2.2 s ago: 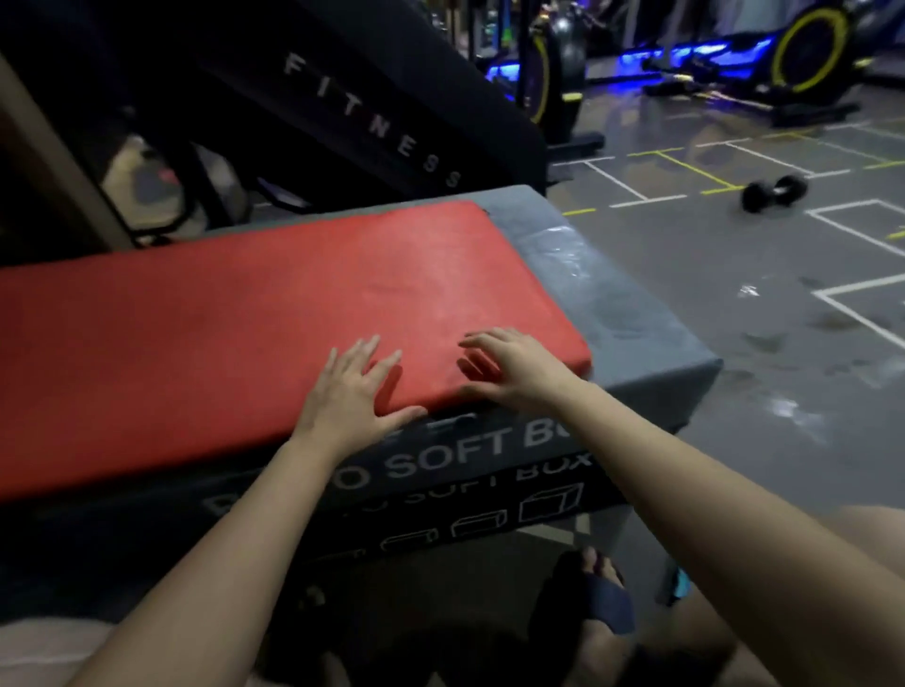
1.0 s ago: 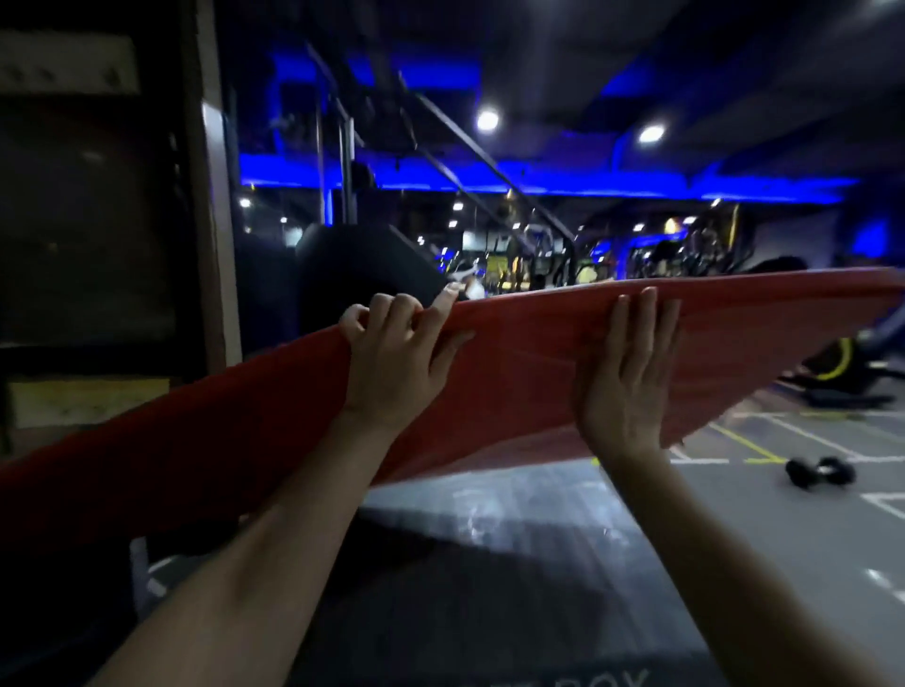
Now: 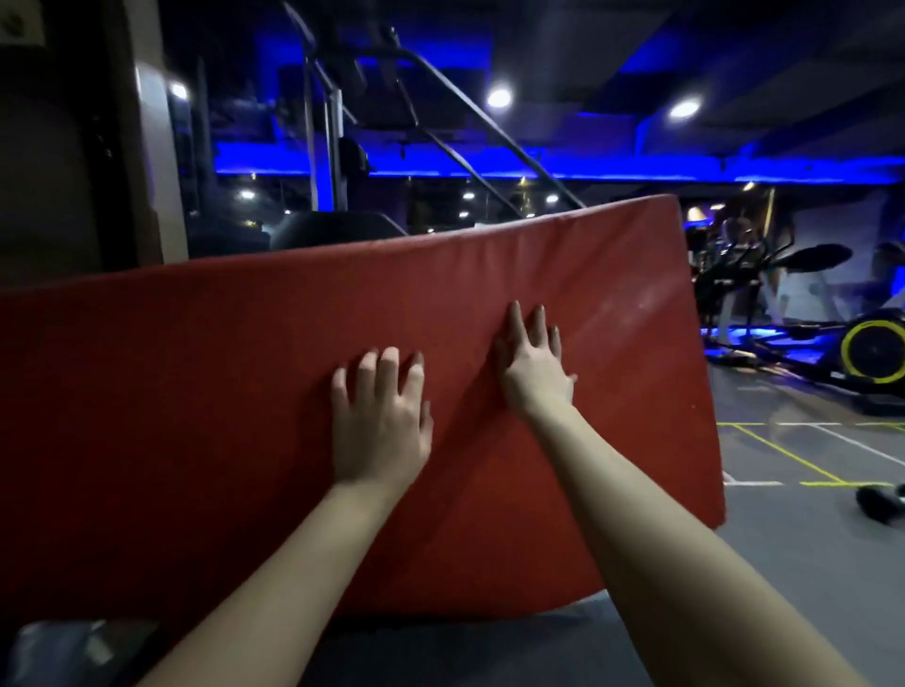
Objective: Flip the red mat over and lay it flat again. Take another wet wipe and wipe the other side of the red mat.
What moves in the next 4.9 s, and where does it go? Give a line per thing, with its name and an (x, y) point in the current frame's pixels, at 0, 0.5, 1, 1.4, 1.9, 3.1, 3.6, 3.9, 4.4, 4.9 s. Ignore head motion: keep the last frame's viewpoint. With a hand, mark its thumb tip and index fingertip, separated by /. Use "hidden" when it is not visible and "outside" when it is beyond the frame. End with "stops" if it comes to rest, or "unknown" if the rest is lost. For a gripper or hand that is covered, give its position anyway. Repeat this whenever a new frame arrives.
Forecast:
red mat: (368, 425) (352, 425) (352, 438) (370, 510) (353, 547) (376, 667) (360, 659) stops
left hand: (423, 403)/(413, 358) (428, 421)/(415, 382) (438, 576)/(428, 519) (452, 598)/(423, 547) (381, 616)/(422, 583) outside outside outside outside outside
right hand: (495, 340)/(511, 303) (485, 511)/(510, 466) (477, 589)/(501, 515) (480, 589)/(491, 539) (545, 628)/(520, 565) outside outside outside outside outside

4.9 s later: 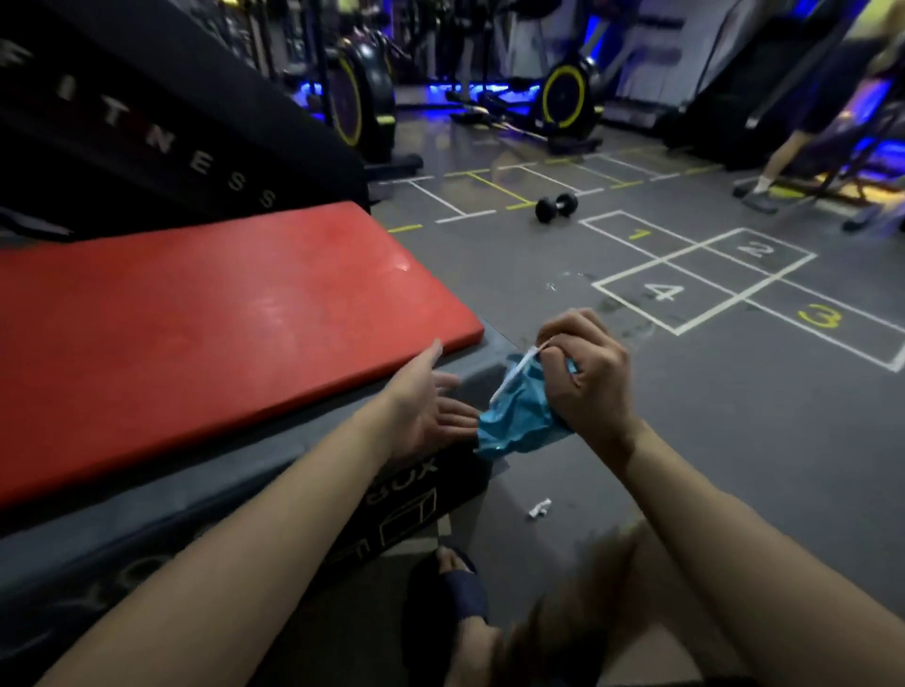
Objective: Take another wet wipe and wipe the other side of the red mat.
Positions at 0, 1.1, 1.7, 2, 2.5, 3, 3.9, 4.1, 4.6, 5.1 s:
blue wet wipe pack: (527, 408) (222, 333) (241, 344) (243, 352) (250, 351) (252, 348) (292, 332) (306, 346) (312, 352) (321, 349)
white wet wipe: hidden hidden hidden hidden (262, 321) (259, 302) (383, 297) (384, 313) (328, 300) (321, 296)
left hand: (445, 340)/(466, 383) (229, 299)/(242, 306) (240, 302)/(248, 309) (240, 305)/(248, 314) (242, 307)/(250, 315) (234, 309)/(243, 318) (272, 296)/(279, 301) (276, 309)/(235, 276) (264, 331)/(283, 303) (290, 300)/(300, 311)
right hand: (559, 335)/(548, 359) (236, 307)/(223, 296) (264, 313)/(263, 313) (263, 322)/(258, 323) (269, 320)/(266, 320) (276, 275)/(272, 275) (369, 256)/(350, 277) (388, 242)/(355, 291) (325, 280)/(318, 289) (312, 265)/(322, 259)

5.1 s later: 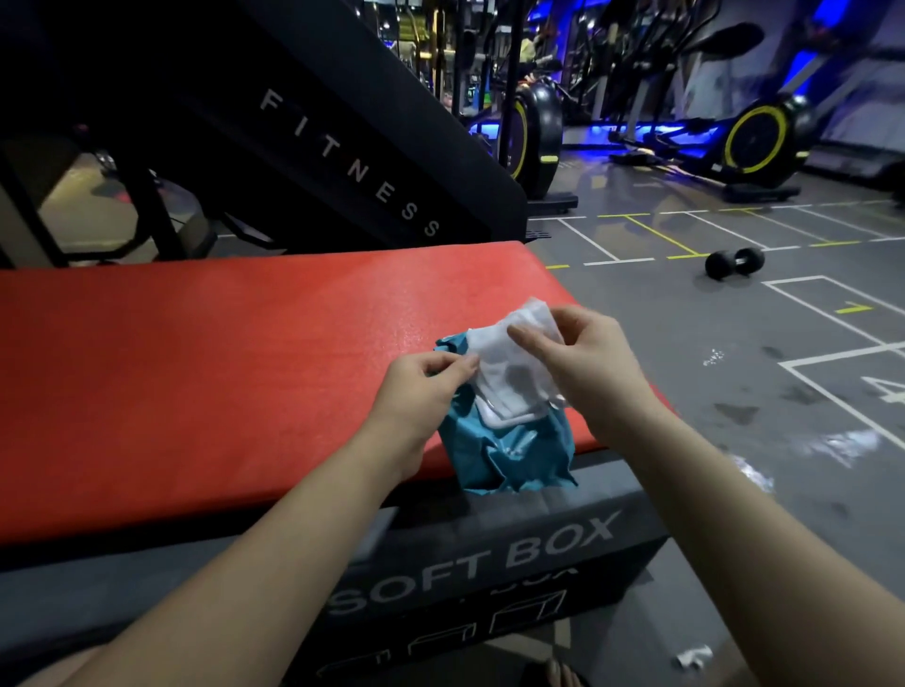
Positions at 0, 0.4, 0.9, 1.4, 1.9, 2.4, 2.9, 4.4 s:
blue wet wipe pack: (506, 429) (491, 417) (484, 419) (472, 406) (484, 403) (499, 406) (484, 408) outside
white wet wipe: (512, 361) (504, 363) (502, 360) (601, 304) (534, 314) (561, 355) (534, 394) hidden
white wet wipe: hidden hidden hidden (486, 350) (479, 339) (490, 352) (460, 351) outside
left hand: (476, 359)/(485, 374) (472, 353)/(476, 362) (471, 343)/(468, 358) (426, 342)/(428, 356) (441, 349)/(427, 350) (475, 378)/(462, 341) (474, 373)/(450, 353) (713, 565)/(723, 586)
right hand: (513, 327)/(521, 319) (492, 355)/(494, 345) (491, 349)/(494, 342) (621, 294)/(605, 294) (562, 284)/(555, 292) (537, 338)/(538, 356) (507, 333)/(503, 357) outside

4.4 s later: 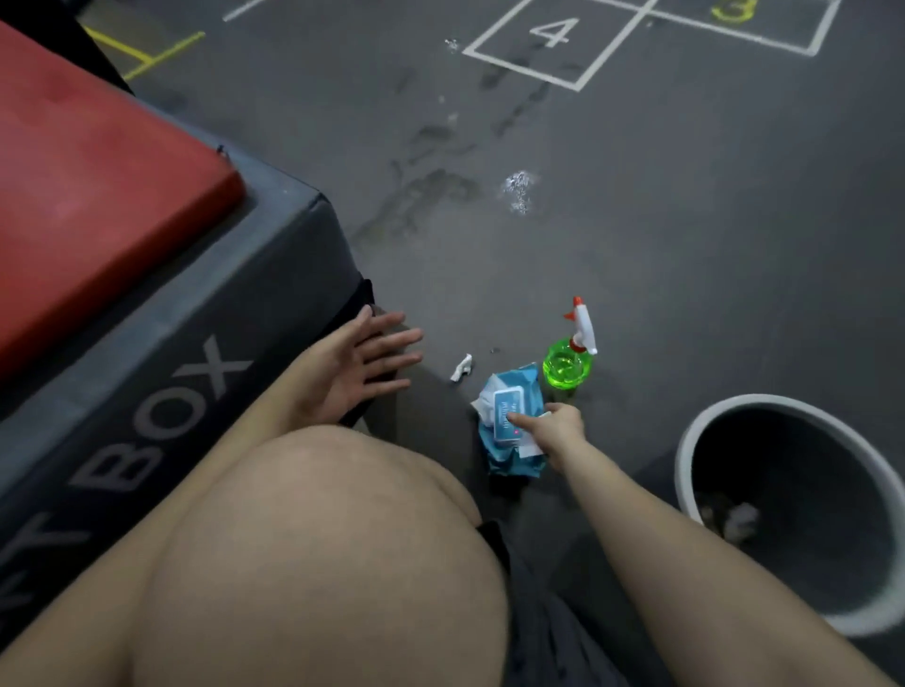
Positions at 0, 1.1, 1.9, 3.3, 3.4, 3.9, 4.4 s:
red mat: (85, 191) (85, 191) outside outside stops
blue wet wipe pack: (512, 422) hidden hidden (509, 398) stops
white wet wipe: hidden outside (140, 168) (173, 195) (194, 216) (115, 199) (125, 210)
left hand: (371, 311)/(403, 318) outside outside outside outside outside outside
right hand: (501, 418)/(537, 413) outside (124, 156)/(141, 159) (163, 187)/(207, 215) (210, 214)/(250, 232) (112, 224)/(153, 223) (148, 223)/(141, 213)

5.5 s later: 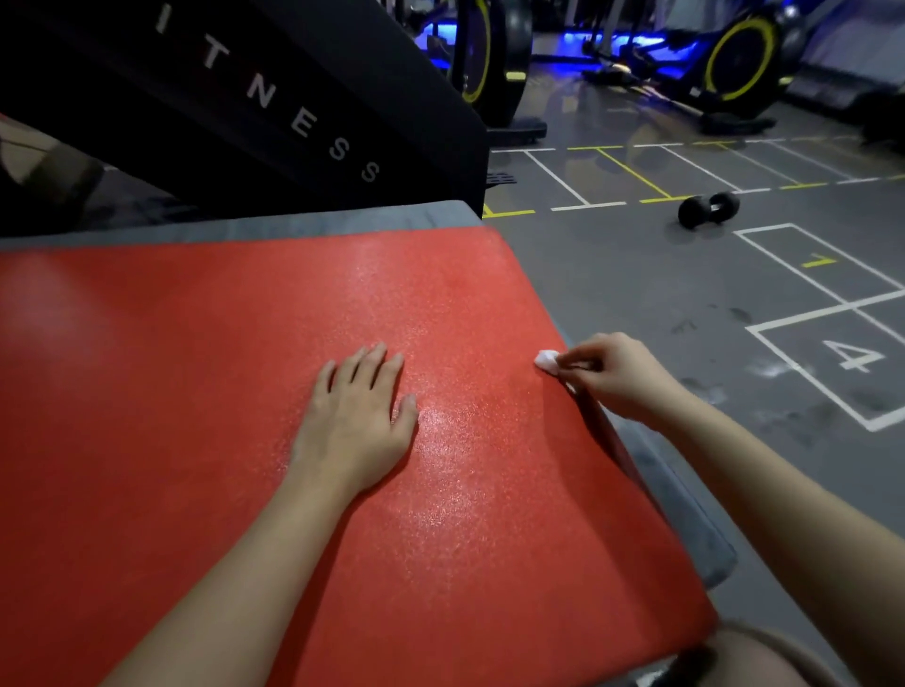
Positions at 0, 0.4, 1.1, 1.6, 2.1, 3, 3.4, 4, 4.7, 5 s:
white wet wipe: (547, 361) (520, 315) (487, 257) (477, 234) (474, 233) (458, 267) (473, 305) (505, 358) (539, 421) (539, 429)
right hand: (544, 361)/(556, 378) (516, 311)/(528, 326) (489, 260)/(491, 267) (476, 234)/(484, 243) (469, 231)/(477, 237) (460, 263)/(473, 270) (473, 303)/(486, 319) (507, 360)/(509, 361) (533, 415)/(547, 423) (537, 430)/(555, 442)

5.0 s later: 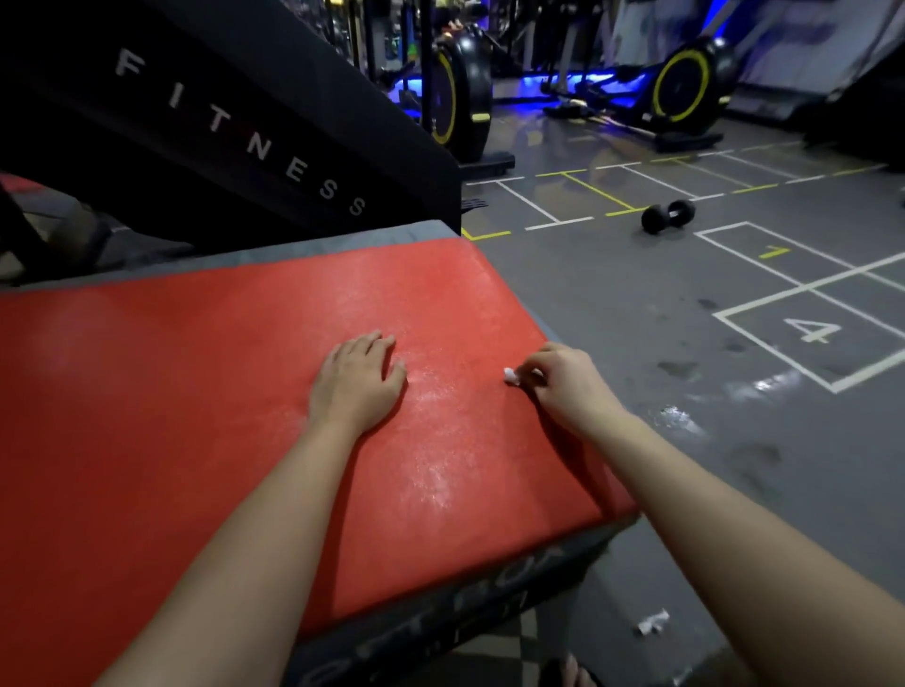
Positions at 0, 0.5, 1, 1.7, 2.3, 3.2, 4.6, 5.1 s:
white wet wipe: (511, 375) (568, 444) (588, 507) (535, 475) (497, 416) (462, 349) (427, 283) (413, 251)
right hand: (508, 374)/(525, 385) (561, 439)/(573, 446) (579, 508)/(592, 506) (535, 459)/(528, 459) (499, 420)/(498, 410) (472, 355)/(468, 352) (428, 280)/(443, 292) (409, 255)/(425, 257)

